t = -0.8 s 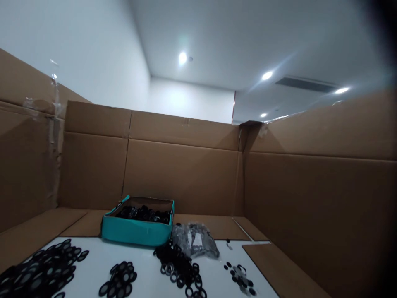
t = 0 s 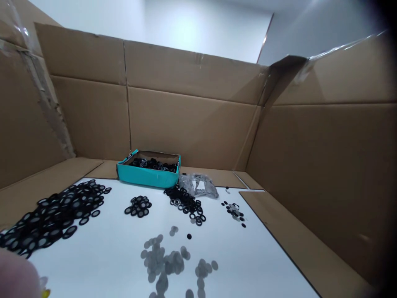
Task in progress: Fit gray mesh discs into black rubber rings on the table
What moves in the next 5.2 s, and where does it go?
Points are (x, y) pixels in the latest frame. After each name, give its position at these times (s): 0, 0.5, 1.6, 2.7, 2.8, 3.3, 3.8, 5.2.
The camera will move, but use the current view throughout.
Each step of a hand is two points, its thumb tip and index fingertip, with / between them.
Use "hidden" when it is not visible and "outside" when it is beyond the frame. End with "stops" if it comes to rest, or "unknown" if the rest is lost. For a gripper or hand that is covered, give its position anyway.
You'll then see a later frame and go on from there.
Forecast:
small black rubber disc: (189, 237) (189, 237) (227, 214) stops
black rubber ring: hidden hidden (160, 231) (173, 227) (171, 223) (173, 225) (179, 233) (179, 234)
gray mesh disc: hidden hidden hidden hidden hidden (183, 246) (182, 235) (179, 235)

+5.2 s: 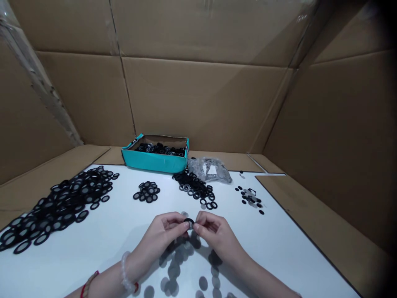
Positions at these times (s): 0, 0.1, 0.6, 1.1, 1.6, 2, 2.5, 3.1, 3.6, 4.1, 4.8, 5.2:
black rubber ring: (189, 223) (189, 225) (188, 228) (189, 229) (190, 232) (190, 228) (191, 230) (191, 229) (190, 228) (190, 228) (194, 226) hidden
left hand: (194, 223)/(191, 229) (194, 224)/(192, 229) (191, 223)/(190, 229) (190, 229)/(192, 230) (188, 229)/(189, 236) (191, 227)/(194, 225) (192, 227)/(191, 231) (191, 228)/(189, 232) (195, 228)/(190, 238) (193, 224)/(189, 239) (193, 228)/(196, 234) (154, 194)/(157, 194)
right hand: (192, 224)/(203, 232) (192, 226)/(202, 233) (192, 228)/(202, 241) (193, 228)/(199, 243) (193, 232)/(206, 251) (190, 234)/(193, 247) (193, 232)/(202, 252) (191, 232)/(209, 246) (193, 230)/(206, 243) (193, 229)/(202, 242) (198, 224)/(201, 236) (193, 236)/(191, 242)

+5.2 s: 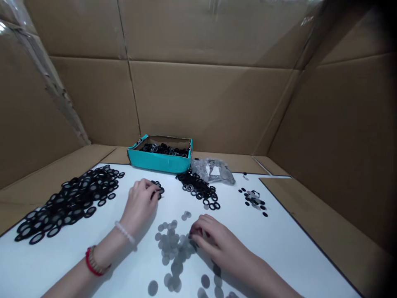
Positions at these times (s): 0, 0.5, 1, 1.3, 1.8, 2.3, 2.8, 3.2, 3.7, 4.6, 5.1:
black rubber ring: hidden hidden (206, 204) (205, 213) (201, 216) (201, 215) (199, 218) (199, 219) (199, 215) (198, 220) (200, 222)
gray mesh disc: hidden hidden (209, 209) (208, 213) (201, 219) (201, 218) (200, 217) (200, 217) (199, 216) (198, 221) (200, 224)
left hand: (159, 193)/(161, 193) (192, 194)/(194, 191) (207, 203)/(209, 202) (208, 216)/(210, 209) (201, 219)/(199, 210) (202, 216)/(197, 209) (197, 216)/(200, 212) (199, 218)/(201, 207) (198, 212)/(197, 206) (203, 222)/(202, 215) (204, 223)/(198, 217)
right hand: (196, 234)/(194, 240) (204, 241)/(198, 244) (213, 210)/(208, 208) (206, 213)/(207, 207) (203, 217)/(208, 223) (203, 218)/(206, 224) (206, 220)/(211, 230) (204, 222)/(206, 228) (204, 221)/(207, 226) (206, 218)/(208, 227) (206, 222)/(211, 234)

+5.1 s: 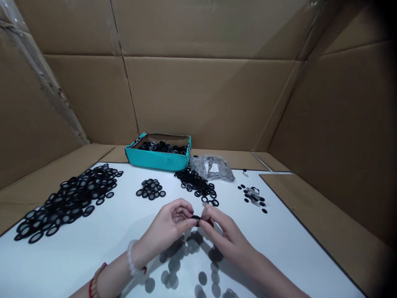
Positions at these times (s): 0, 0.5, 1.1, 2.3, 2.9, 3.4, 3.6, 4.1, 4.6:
black rubber ring: hidden hidden hidden (187, 189) (196, 211) stops
left hand: (200, 221)/(194, 215) (196, 208)/(199, 211) (199, 217)/(193, 215) (189, 188)/(186, 188) (199, 217)/(198, 212) (197, 217)/(202, 213) (198, 216)/(201, 218) (200, 210)/(199, 214) (200, 212)/(196, 212)
right hand: (202, 219)/(207, 232) (203, 213)/(207, 227) (200, 217)/(206, 229) (201, 236)/(194, 244) (198, 215)/(198, 205) (197, 215)/(197, 212) (197, 215)/(198, 216) (201, 211)/(205, 222) (196, 216)/(204, 221)

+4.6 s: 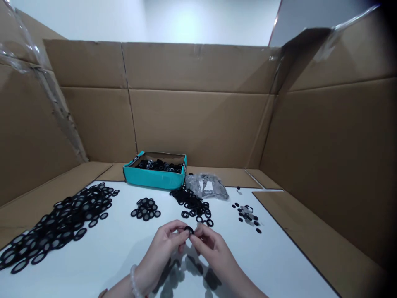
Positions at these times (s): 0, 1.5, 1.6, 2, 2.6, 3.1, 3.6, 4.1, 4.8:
black rubber ring: (189, 231) (191, 248) (195, 243) (190, 236) (192, 243) (193, 245) (192, 237) (192, 240) (191, 235)
gray mesh disc: (189, 233) hidden hidden (190, 237) (192, 246) (193, 247) (192, 237) (192, 242) (191, 236)
right hand: (190, 236)/(197, 242) (190, 257)/(206, 263) (192, 249)/(208, 261) (194, 238)/(202, 255) (197, 241)/(205, 258) (198, 241)/(207, 257) (197, 236)/(203, 248) (195, 239)/(203, 250) (194, 234)/(198, 243)

